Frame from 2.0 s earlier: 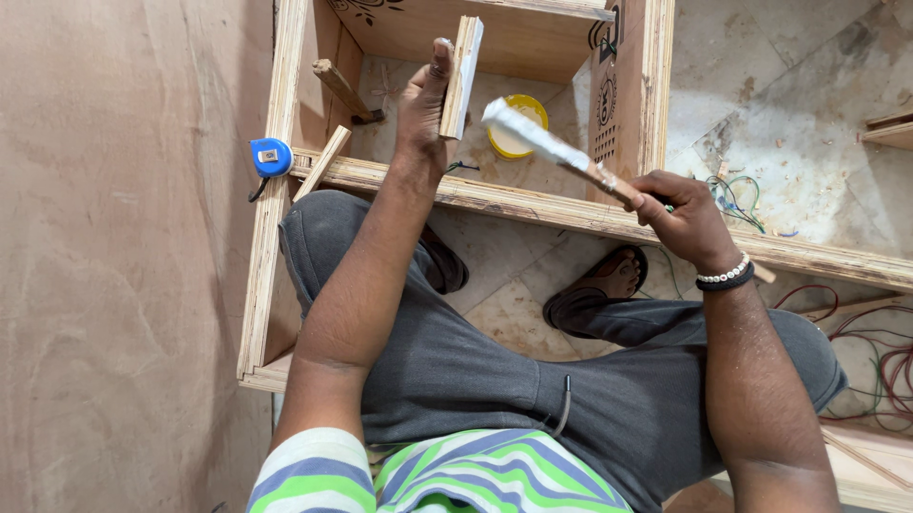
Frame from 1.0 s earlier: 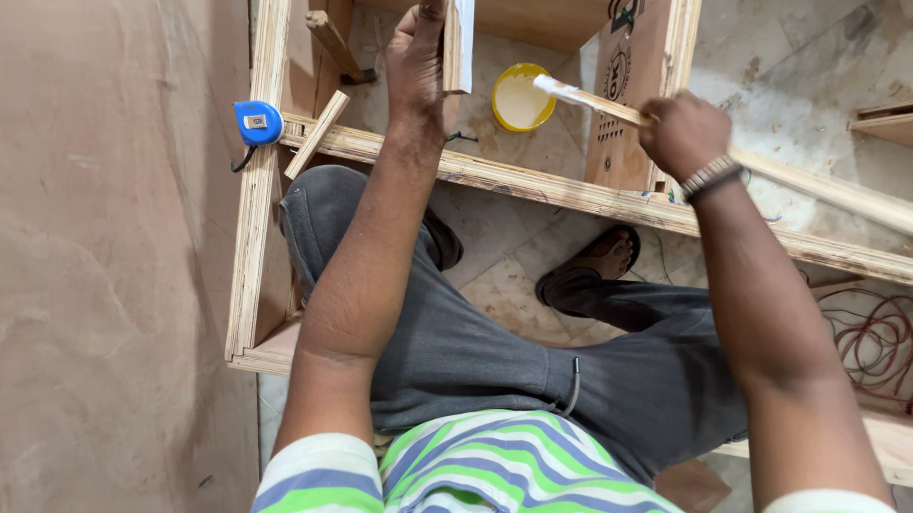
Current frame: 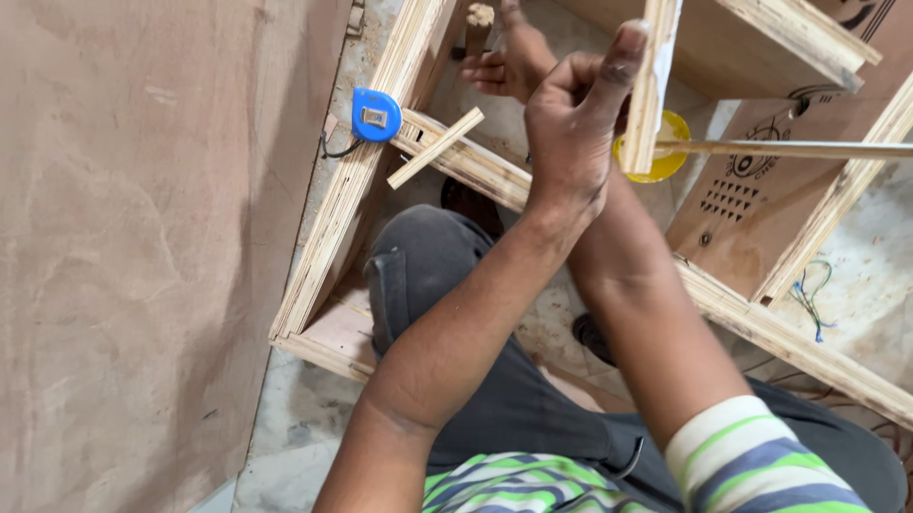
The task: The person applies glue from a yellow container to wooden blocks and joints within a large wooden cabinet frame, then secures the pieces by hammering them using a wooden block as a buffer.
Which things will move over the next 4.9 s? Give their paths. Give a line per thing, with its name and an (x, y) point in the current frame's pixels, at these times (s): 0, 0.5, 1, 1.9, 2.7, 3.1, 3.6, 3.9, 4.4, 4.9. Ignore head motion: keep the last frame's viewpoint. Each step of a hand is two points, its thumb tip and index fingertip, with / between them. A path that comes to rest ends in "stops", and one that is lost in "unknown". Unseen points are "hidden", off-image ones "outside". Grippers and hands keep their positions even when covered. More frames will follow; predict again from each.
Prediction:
small plywood block: (652, 78) (673, 63) (779, 249) (751, 339) (799, 382) (777, 341) (682, 306) (673, 306) (664, 317) (656, 317)
wooden-handled hammer: (476, 31) (650, 143) (882, 291) (865, 360) (903, 393) (902, 453) (891, 380) (831, 402) (790, 409) (720, 333)
left hand: (619, 67)/(621, 89) (645, 43)/(642, 74) (810, 229)/(752, 235) (822, 327)/(756, 323) (783, 426)/(845, 370) (752, 380)/(785, 308) (693, 330)/(683, 282) (683, 332)/(664, 286) (676, 347)/(647, 292) (671, 347)/(640, 297)
right hand: outside/(487, 32) (586, 115)/(583, 120) (787, 323)/(793, 308) (800, 357)/(786, 324) (842, 366)/(848, 334) (886, 377)/(868, 367) (822, 424)/(829, 397) (768, 440)/(766, 419) (732, 423)/(739, 425) (683, 335)/(707, 328)

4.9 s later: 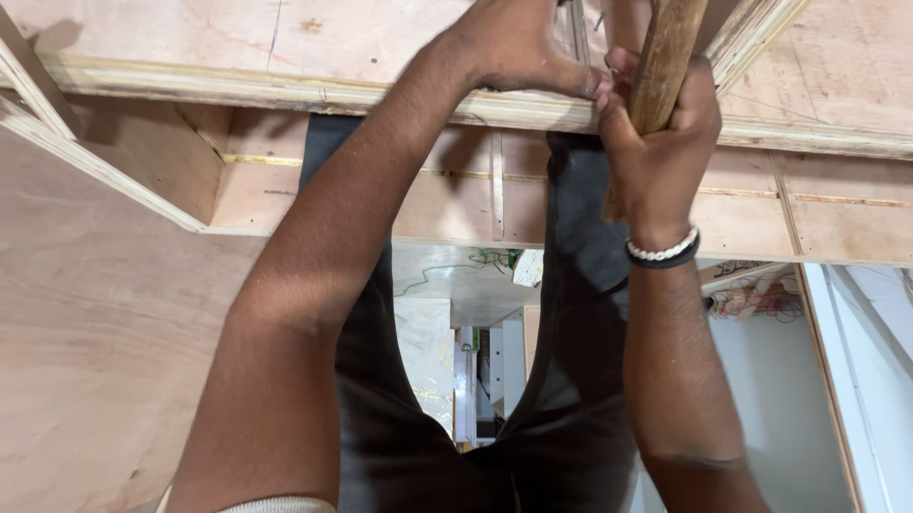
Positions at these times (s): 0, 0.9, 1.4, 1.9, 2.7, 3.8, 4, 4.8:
small plywood block: (593, 40) outside outside outside (581, 11) (577, 28) stops
wooden-handled hammer: (666, 64) (835, 75) (827, 63) (844, 61) (824, 67) (837, 56) (840, 52) (827, 61)
left hand: (605, 101)/outside (584, 40)/outside (582, 2)/outside (581, 47)/outside (584, 75)/outside (575, 94)/outside (575, 94)/outside (567, 99)/outside
right hand: (608, 86)/(641, 64) (796, 75)/(830, 57) (783, 74)/(813, 52) (786, 80)/(815, 59) (776, 78)/(810, 55) (781, 66)/(823, 47) (783, 66)/(825, 46) (780, 56)/(819, 47)

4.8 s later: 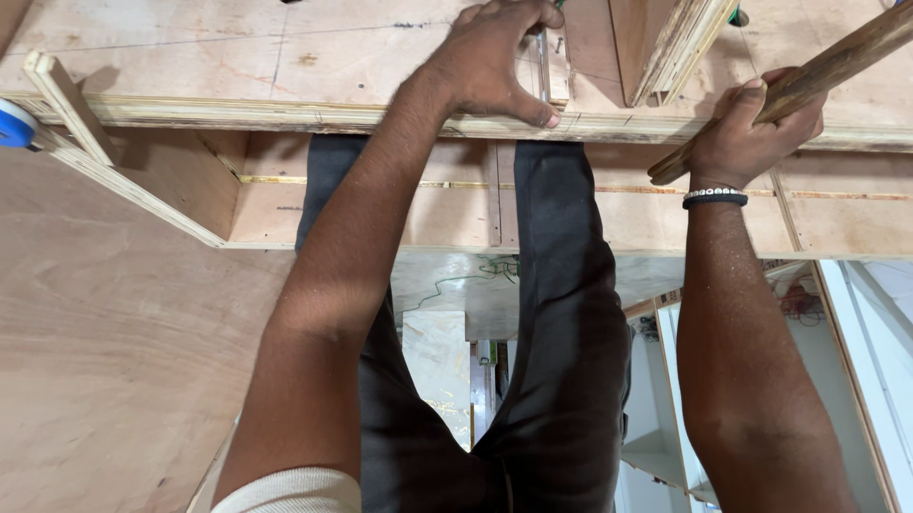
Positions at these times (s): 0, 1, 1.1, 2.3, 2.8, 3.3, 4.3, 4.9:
small plywood block: (555, 64) (553, 65) (551, 66) (554, 64) (554, 78) (547, 69) (538, 69) (532, 76)
wooden-handled hammer: (806, 83) (807, 81) (809, 78) (636, 117) (634, 112) (674, 127) (633, 145) (629, 118)
left hand: (552, 129)/(554, 20) (553, 127)/(545, 26) (551, 128)/(545, 25) (559, 126)/(541, 4) (556, 125)/(534, 19) (546, 133)/(532, 8) (539, 131)/(521, 4) (533, 138)/(518, 21)
right hand: (761, 79)/(798, 69) (762, 83)/(799, 68) (760, 82)/(797, 67) (660, 134)/(663, 76) (657, 134)/(650, 79) (694, 189)/(676, 177) (649, 221)/(643, 148) (657, 184)/(654, 135)

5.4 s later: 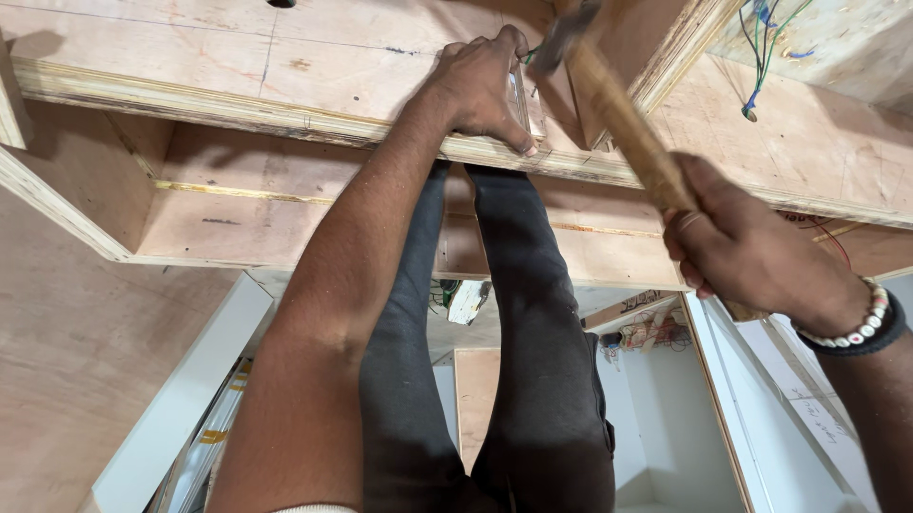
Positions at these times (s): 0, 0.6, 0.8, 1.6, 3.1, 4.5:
small plywood block: (526, 100) (526, 105) (528, 107) (519, 102) (536, 118) (669, 203)
wooden-handled hammer: (642, 150) (649, 140) (652, 155) (713, 101) (641, 186) (564, 238)
left hand: (522, 161)/(513, 49) (524, 158)/(515, 47) (525, 156)/(518, 48) (526, 151)/(515, 46) (521, 161)/(514, 56) (501, 179)/(485, 80)
right hand: (677, 205)/(666, 168) (686, 203)/(683, 165) (687, 196)/(687, 170) (690, 187)/(700, 199) (684, 219)/(694, 227) (565, 249)/(574, 238)

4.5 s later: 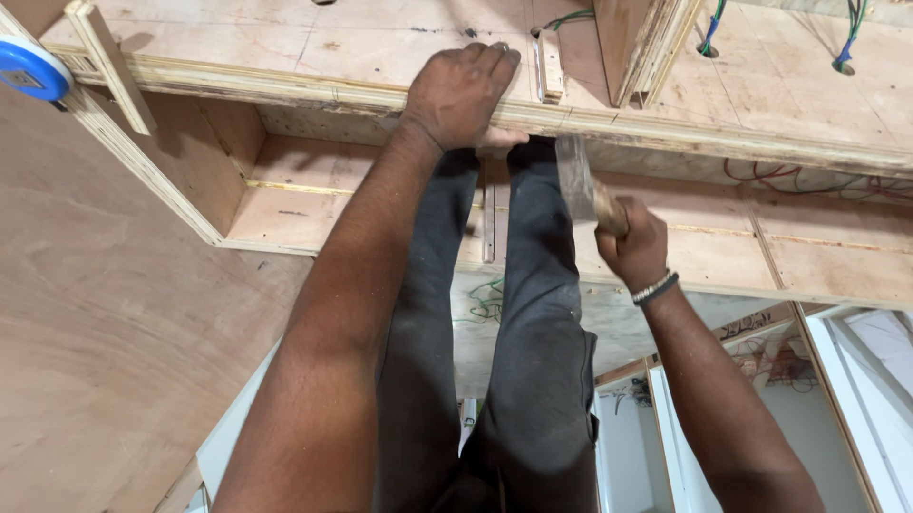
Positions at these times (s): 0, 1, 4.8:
wooden-handled hammer: (602, 204) (696, 167) hidden
left hand: (525, 142)/(502, 50) (432, 48)/(402, 5) outside
right hand: (604, 216)/(613, 202) (645, 238)/(648, 223) outside

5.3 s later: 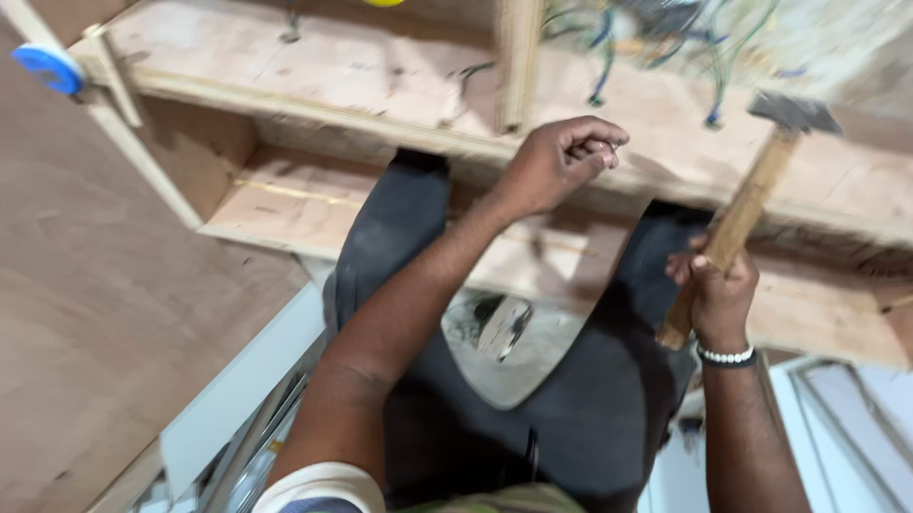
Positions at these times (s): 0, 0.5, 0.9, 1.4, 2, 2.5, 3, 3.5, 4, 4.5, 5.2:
wooden-handled hammer: (739, 221) (498, 201) (475, 172) (465, 155) (485, 150) (463, 152) (466, 158) (524, 129) (461, 183) (455, 159) (494, 135)
small metal nail: (613, 145) (432, 87) hidden hidden hidden hidden hidden hidden (433, 84) stops
left hand: (607, 160)/(618, 139) (431, 93)/(432, 89) (433, 88)/(435, 90) (434, 86)/(428, 83) (436, 89)/(422, 71) (446, 114)/(419, 93) unknown
right hand: (702, 254)/(695, 246) (501, 265)/(499, 242) (475, 241)/(477, 207) (468, 211)/(484, 132) (484, 212)/(501, 148) (464, 197)/(476, 148) (472, 204)/(483, 170) (499, 183)/(501, 149) (455, 236)/(450, 204) (446, 225)/(456, 186) (468, 190)/(475, 149)

